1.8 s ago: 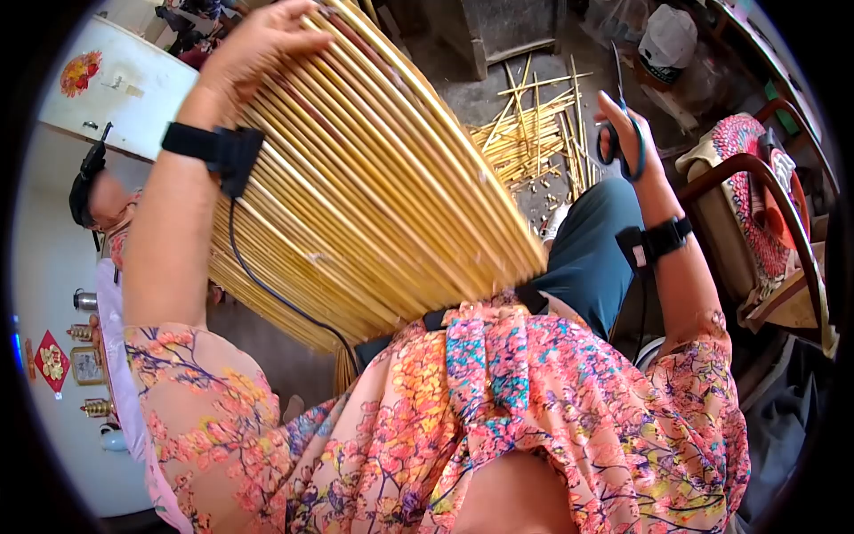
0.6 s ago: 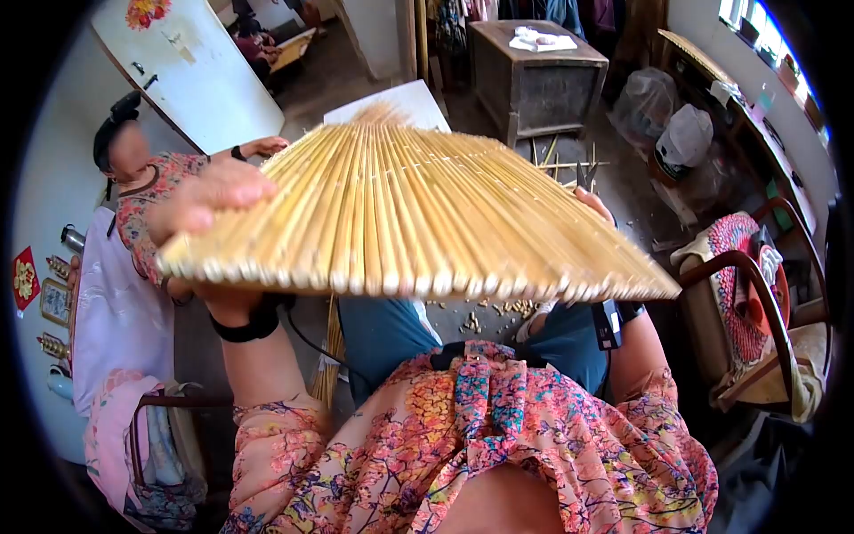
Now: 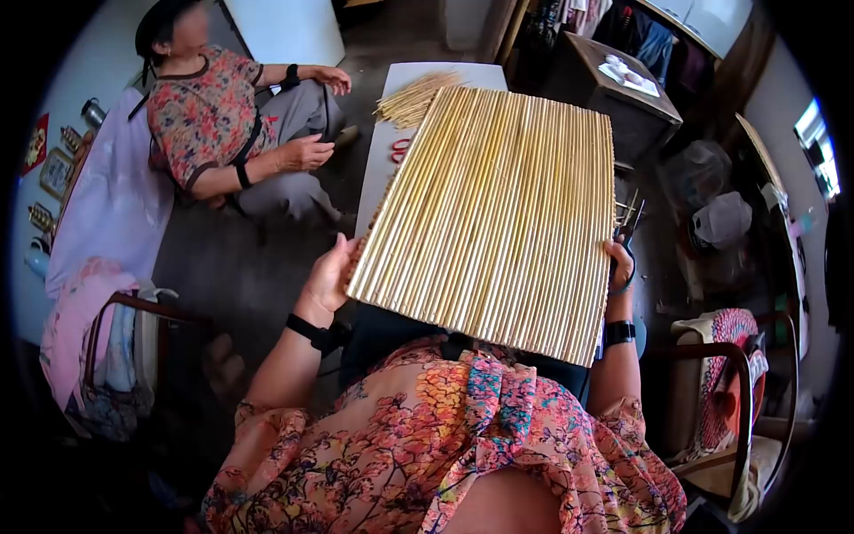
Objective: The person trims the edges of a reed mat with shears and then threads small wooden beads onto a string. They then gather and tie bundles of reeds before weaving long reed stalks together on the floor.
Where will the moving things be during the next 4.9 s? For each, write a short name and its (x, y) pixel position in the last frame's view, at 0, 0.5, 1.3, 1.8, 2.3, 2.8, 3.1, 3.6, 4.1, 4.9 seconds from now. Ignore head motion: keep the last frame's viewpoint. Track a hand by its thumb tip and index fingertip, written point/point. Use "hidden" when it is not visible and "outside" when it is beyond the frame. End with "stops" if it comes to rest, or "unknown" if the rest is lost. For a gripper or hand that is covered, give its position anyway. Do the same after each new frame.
woven reed mat: (496, 214) (444, 214) (429, 182) (443, 154) (399, 112) (375, 67) stops
blue-handled shears: (624, 247) (572, 279) (567, 262) (572, 232) (595, 276) (557, 298) (523, 303) (509, 308) (508, 309) (502, 313)
left hand: (347, 230)/(376, 232) (364, 262)/(365, 264) (349, 260)/(350, 266) (348, 239)/(352, 235) (337, 152)/(342, 153) (427, 137)/(437, 147) (499, 307)/(505, 283) (501, 314)/(512, 292) (502, 291)/(503, 290) (492, 283)/(497, 282)
right hand: (610, 239)/(596, 229) (554, 268)/(549, 277) (546, 245)/(555, 252) (552, 213)/(557, 218) (580, 259)/(577, 266) (541, 287)/(543, 302) (506, 301)/(510, 304) (494, 315)/(492, 306) (496, 326)/(491, 310) (499, 338)/(493, 321)

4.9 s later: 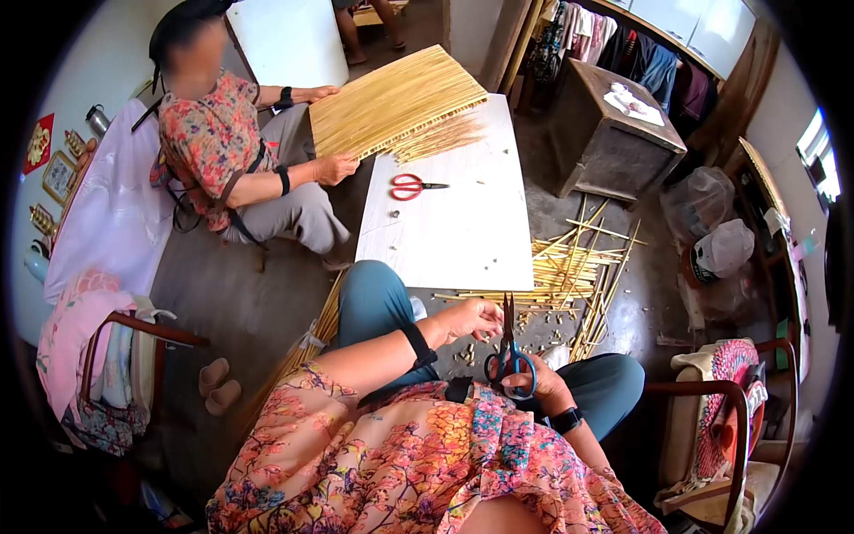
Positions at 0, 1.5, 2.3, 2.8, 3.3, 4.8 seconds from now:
woven reed mat: (394, 104) (405, 4) (466, 58) (491, 98) (490, 83) (466, 265)
blue-handled shears: (508, 354) (520, 324) (526, 319) (527, 319) (533, 315) (614, 272)
left hand: (498, 325)/(503, 323) (305, 54)/(288, 46) (319, 63)/(330, 65) (347, 80)/(358, 86) (354, 80)/(357, 81) (389, 280)/(374, 206)
right hand: (505, 379)/(499, 362) (515, 344)/(510, 335) (518, 339)/(513, 330) (517, 342)/(515, 329) (521, 338)/(519, 326) (593, 281)/(580, 262)

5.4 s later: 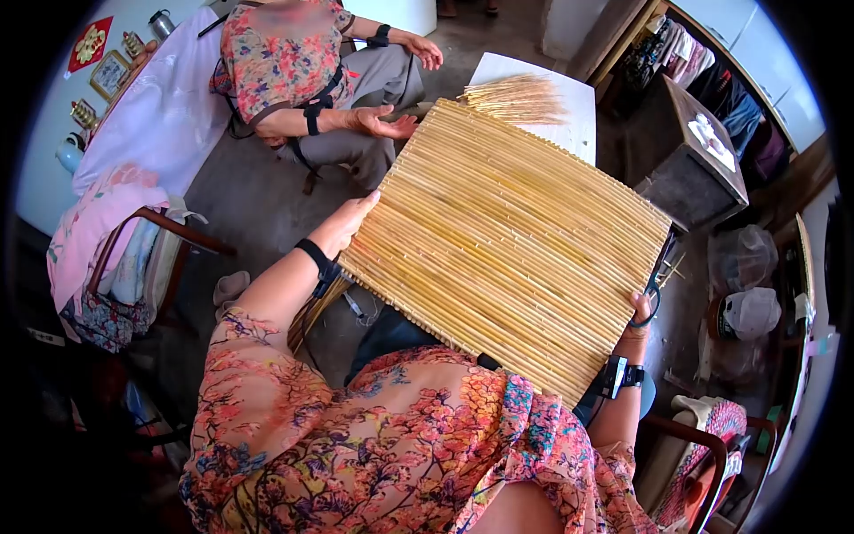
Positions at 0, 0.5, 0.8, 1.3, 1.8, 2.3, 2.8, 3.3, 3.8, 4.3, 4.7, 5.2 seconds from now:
woven reed mat: (507, 243) (505, 186) (486, 102) (441, 86) (458, 57) stops
blue-handled shears: (657, 278) (661, 309) (665, 329) (657, 323) (639, 312) (562, 308) (538, 296) (533, 285) (502, 251) (502, 242) (500, 240) (508, 244)
left hand: (378, 187)/(391, 202) (376, 180)/(385, 180) (386, 138)/(399, 136) (391, 124)/(400, 122) (476, 140)/(486, 152) (568, 292)/(575, 301) (549, 282)/(550, 288) (534, 287)/(540, 286) (505, 252)/(508, 250) (507, 238)/(510, 240) (503, 236)/(504, 236) (510, 240)/(513, 253)
right hand: (637, 292)/(628, 271) (672, 296)/(655, 294) (667, 319)/(656, 317) (657, 312)/(647, 313) (621, 311)/(619, 311) (563, 327)/(553, 309) (548, 325)/(537, 315) (547, 309)/(535, 301) (629, 352)/(628, 348) unknown

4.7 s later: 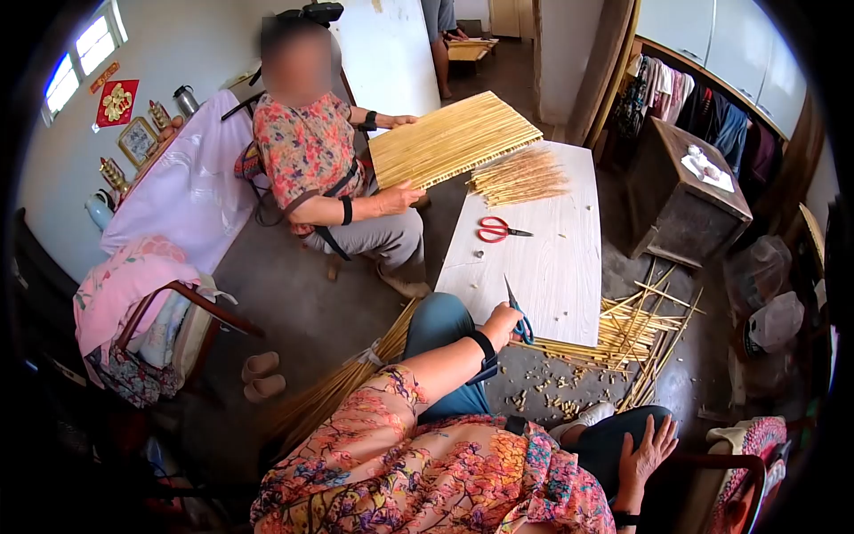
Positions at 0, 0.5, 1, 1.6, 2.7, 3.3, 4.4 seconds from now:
blue-handled shears: (518, 314) (523, 316) (526, 304) (511, 287) stops
left hand: (520, 310)/(521, 310) (526, 313)/(530, 324) (531, 299)/(531, 299) (501, 270)/(494, 254) (478, 263)/(477, 265) (580, 293)/(576, 297) (551, 383)/(555, 386)
right hand: (633, 435)/(654, 415) (624, 439)/(641, 423) (627, 453)/(639, 436) (664, 419)/(672, 406) (667, 412)/(676, 401) (659, 404)/(674, 392) (620, 377)/(615, 384)

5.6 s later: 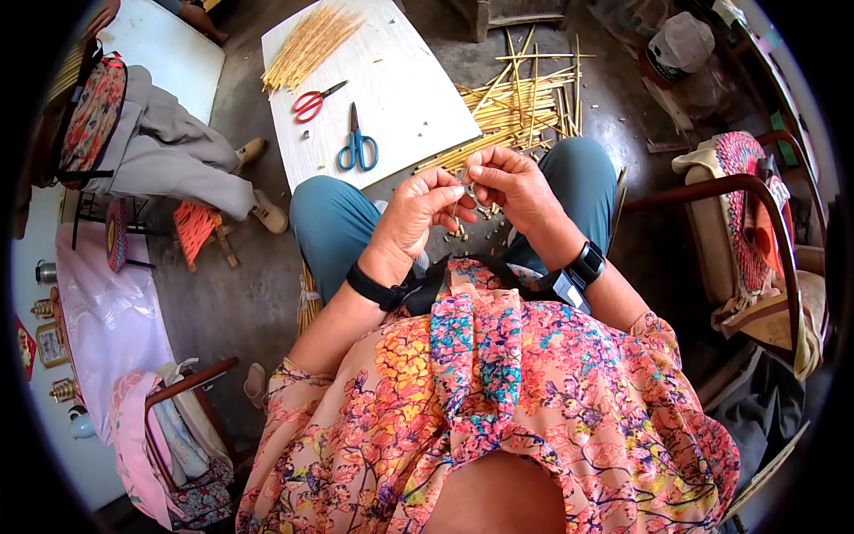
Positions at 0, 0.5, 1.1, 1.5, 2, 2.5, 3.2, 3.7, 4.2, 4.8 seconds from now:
blue-handled shears: (356, 142) (356, 142) (356, 142) (356, 142) (356, 142) (356, 142) (357, 134) (336, 139) (306, 160) (306, 160)
left hand: (457, 184)/(462, 186) (457, 181)/(468, 185) (466, 180)/(474, 182) (466, 178)/(472, 182) (426, 196)/(431, 188) (317, 164)/(310, 156) (383, 147)/(347, 130) (358, 160)/(323, 134) (367, 153)/(338, 131) (370, 132)/(336, 125)
right hand: (477, 161)/(475, 161) (478, 162)/(477, 158) (477, 158)/(477, 156) (477, 155)/(477, 155) (604, 96)/(602, 92) (610, 123)/(610, 122) stops

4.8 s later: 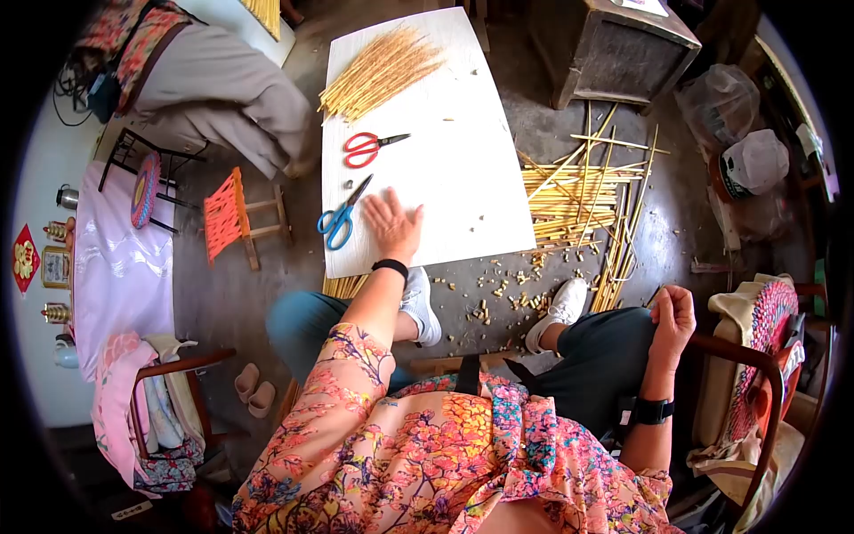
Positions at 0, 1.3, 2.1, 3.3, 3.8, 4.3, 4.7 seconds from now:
left hand: (421, 204)/(387, 185) (477, 85)/(453, 64) (531, 293)/(553, 253) (386, 352)/(400, 329) (385, 362)/(401, 336) (377, 333)/(379, 296) (557, 364)/(573, 346)
right hand: (665, 288)/(664, 290) (666, 283)/(668, 285) (669, 292)/(670, 293) (682, 350)/(681, 348) (547, 441)/(546, 441) (573, 416)/(569, 423) (656, 377)/(655, 376)

